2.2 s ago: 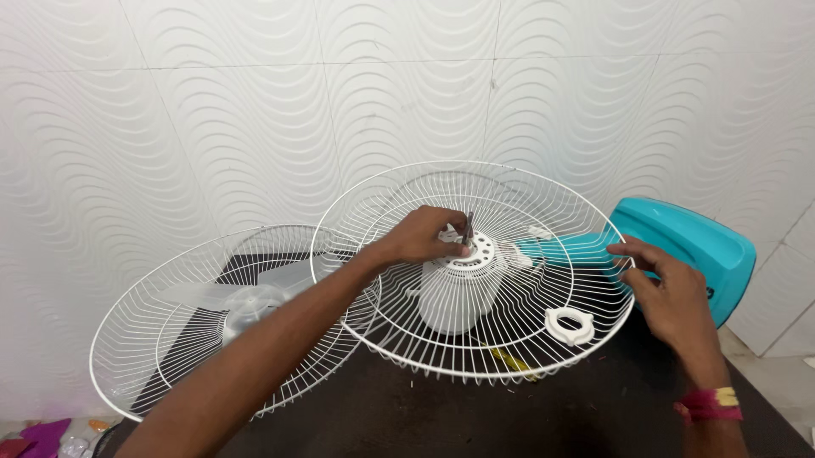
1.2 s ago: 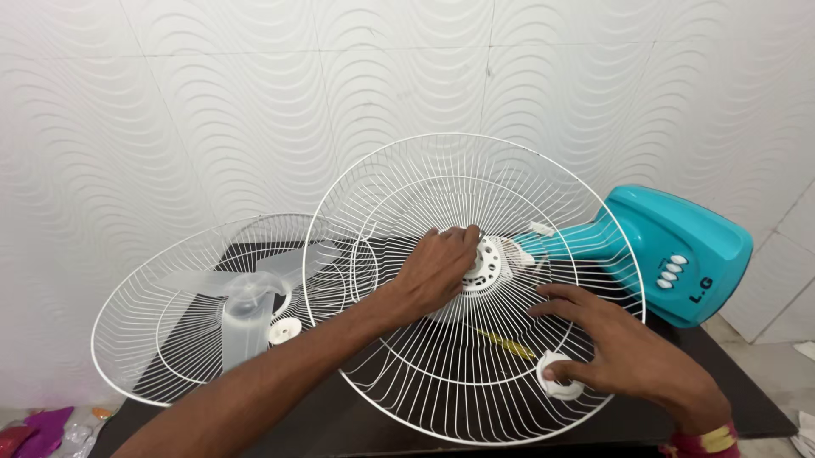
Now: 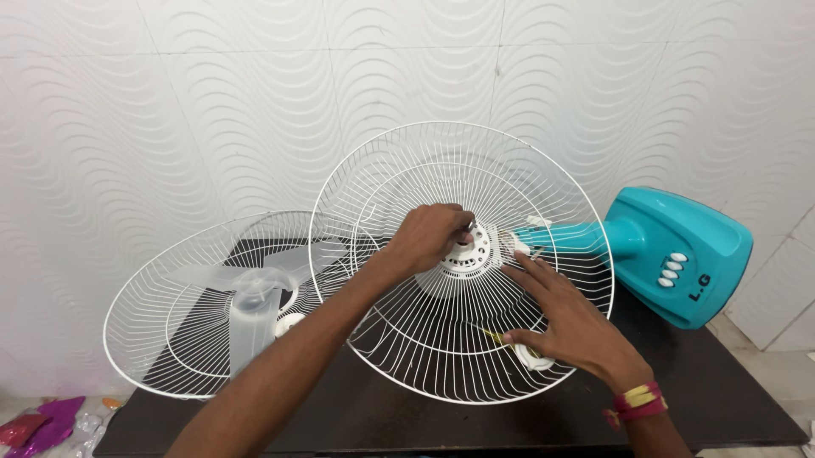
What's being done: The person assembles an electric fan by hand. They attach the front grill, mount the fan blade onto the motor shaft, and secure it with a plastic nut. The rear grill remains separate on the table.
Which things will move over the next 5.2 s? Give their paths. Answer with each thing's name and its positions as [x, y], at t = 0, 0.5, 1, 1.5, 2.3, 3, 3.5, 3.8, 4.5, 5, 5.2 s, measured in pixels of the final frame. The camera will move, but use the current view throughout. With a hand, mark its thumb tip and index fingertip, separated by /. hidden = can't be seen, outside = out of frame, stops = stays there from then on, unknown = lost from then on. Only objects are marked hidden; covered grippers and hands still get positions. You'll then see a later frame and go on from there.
white plastic ring nut: [534, 352] [533, 351] [524, 335] [523, 344] [459, 225] [454, 234] stops
left hand: [471, 235]/[464, 234] [447, 263]/[463, 231] [446, 270]/[463, 217] [447, 269]/[458, 219] [448, 266]/[456, 214] [447, 270]/[463, 204] [445, 273]/[468, 210] [447, 273]/[463, 216] [443, 270]/[463, 201] [447, 262]/[462, 198] [449, 262]/[461, 200]
right hand: [497, 342]/[503, 265] [513, 367]/[508, 289] [519, 344]/[521, 314] [527, 370]/[510, 318] [465, 248]/[454, 209] [457, 257]/[463, 220] [470, 252]/[461, 215] [472, 252]/[466, 216] [463, 259]/[479, 228] [465, 253]/[471, 222] [464, 253]/[469, 220]

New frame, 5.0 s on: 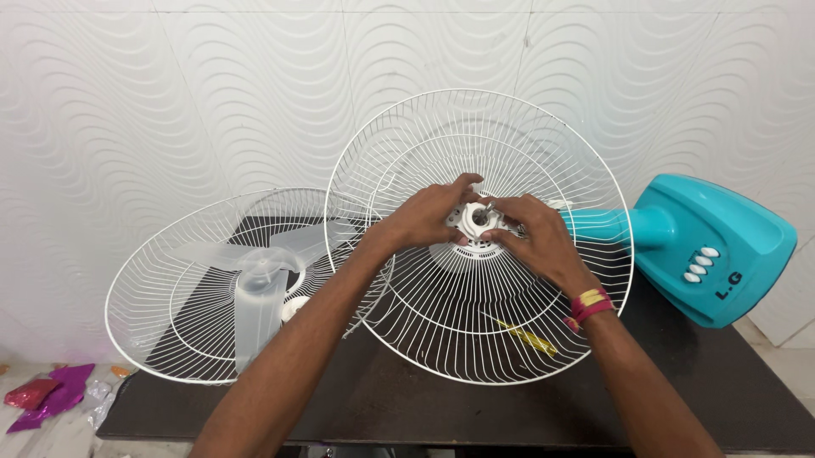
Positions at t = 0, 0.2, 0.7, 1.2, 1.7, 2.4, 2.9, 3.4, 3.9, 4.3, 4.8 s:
left hand: [463, 248]/[482, 180] [465, 248]/[481, 182] [471, 242]/[478, 185] [477, 250]/[478, 190] [467, 230]/[472, 189] [458, 222]/[468, 191] [466, 225]/[470, 194] [467, 245]/[470, 191] [455, 240]/[470, 187] [465, 239]/[468, 187] [464, 239]/[473, 186]
right hand: [483, 239]/[490, 206] [483, 239]/[489, 204] [479, 241]/[492, 198] [476, 239]/[483, 202] [472, 242]/[487, 202] [473, 244]/[498, 214] [481, 247]/[502, 231] [469, 248]/[489, 204] [486, 236]/[489, 184] [476, 240]/[490, 192] [477, 236]/[478, 194]

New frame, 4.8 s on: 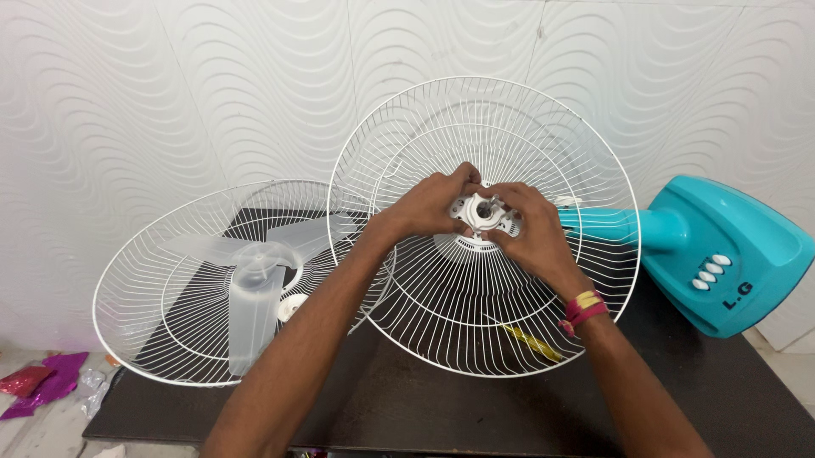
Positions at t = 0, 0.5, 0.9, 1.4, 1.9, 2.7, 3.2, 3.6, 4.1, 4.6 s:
left hand: [469, 241]/[479, 185] [467, 250]/[477, 181] [468, 248]/[478, 180] [465, 247]/[487, 152] [500, 208]/[473, 159] [500, 193]/[469, 176] [497, 194]/[472, 185] [498, 194]/[471, 189] [499, 194]/[470, 195] [495, 188]/[478, 177]
right hand: [482, 238]/[484, 194] [484, 233]/[489, 185] [491, 226]/[506, 156] [475, 221]/[509, 150] [483, 219]/[503, 149] [468, 234]/[485, 191] [482, 232]/[490, 163] [476, 232]/[500, 174] [474, 234]/[485, 196] [485, 226]/[491, 162]

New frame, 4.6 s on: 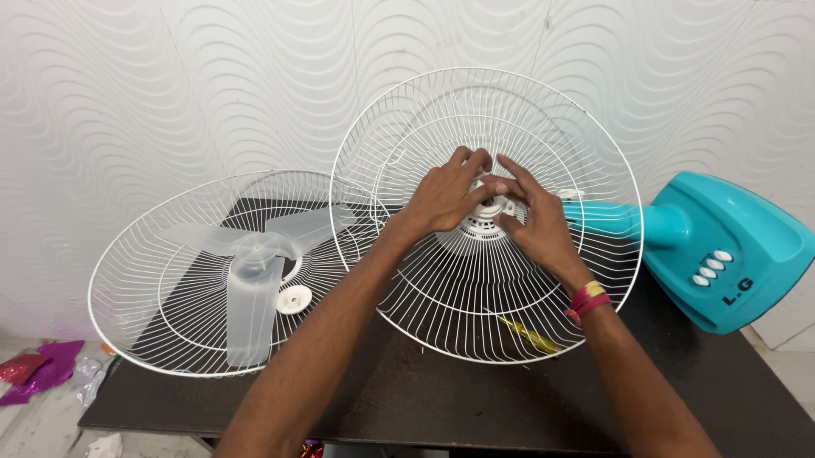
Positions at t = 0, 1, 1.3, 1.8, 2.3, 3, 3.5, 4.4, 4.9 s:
right hand: [489, 221]/[498, 156] [486, 222]/[509, 160] [484, 229]/[509, 167] [483, 216]/[493, 182] [483, 218]/[503, 165] [477, 214]/[502, 196] [485, 223]/[493, 186] [479, 230]/[504, 203] [474, 230]/[510, 210]

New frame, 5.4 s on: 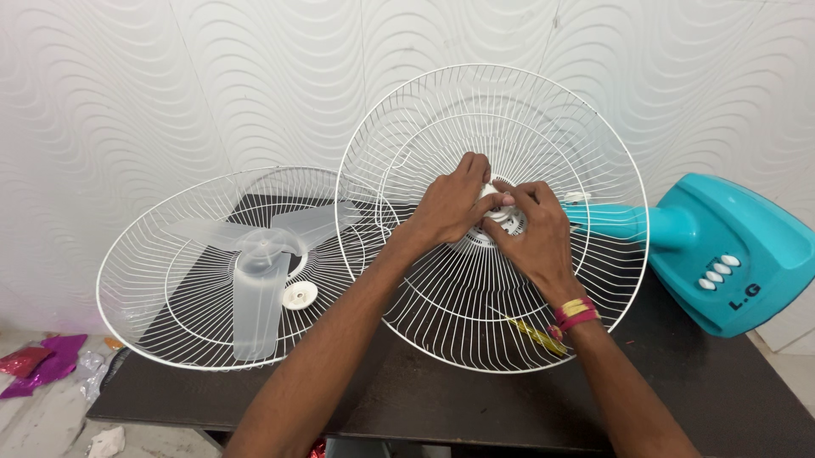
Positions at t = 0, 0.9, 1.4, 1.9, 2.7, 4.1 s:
right hand: [482, 225]/[497, 186] [480, 224]/[508, 204] [492, 220]/[515, 213] [519, 213]/[530, 211] [497, 233]/[503, 187] [486, 226]/[514, 165]

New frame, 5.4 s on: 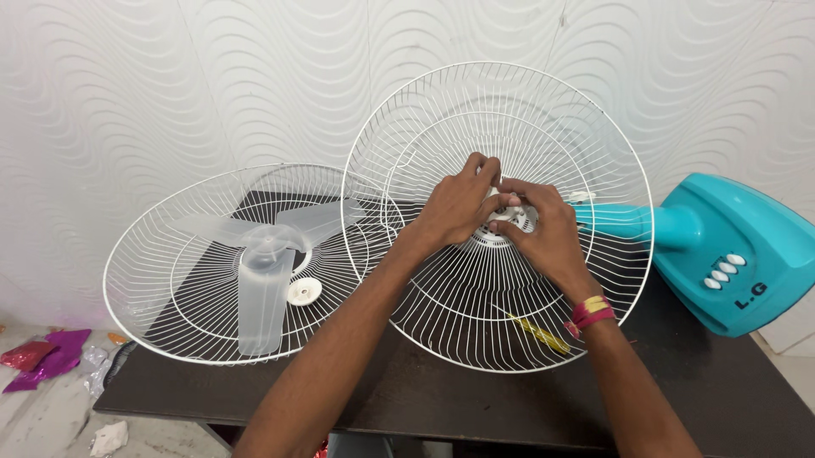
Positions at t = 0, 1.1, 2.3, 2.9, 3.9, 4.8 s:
right hand: [490, 231]/[502, 189] [483, 234]/[500, 189] [491, 224]/[517, 165] [517, 218]/[523, 167] [502, 241]/[518, 189] [514, 224]/[507, 191]

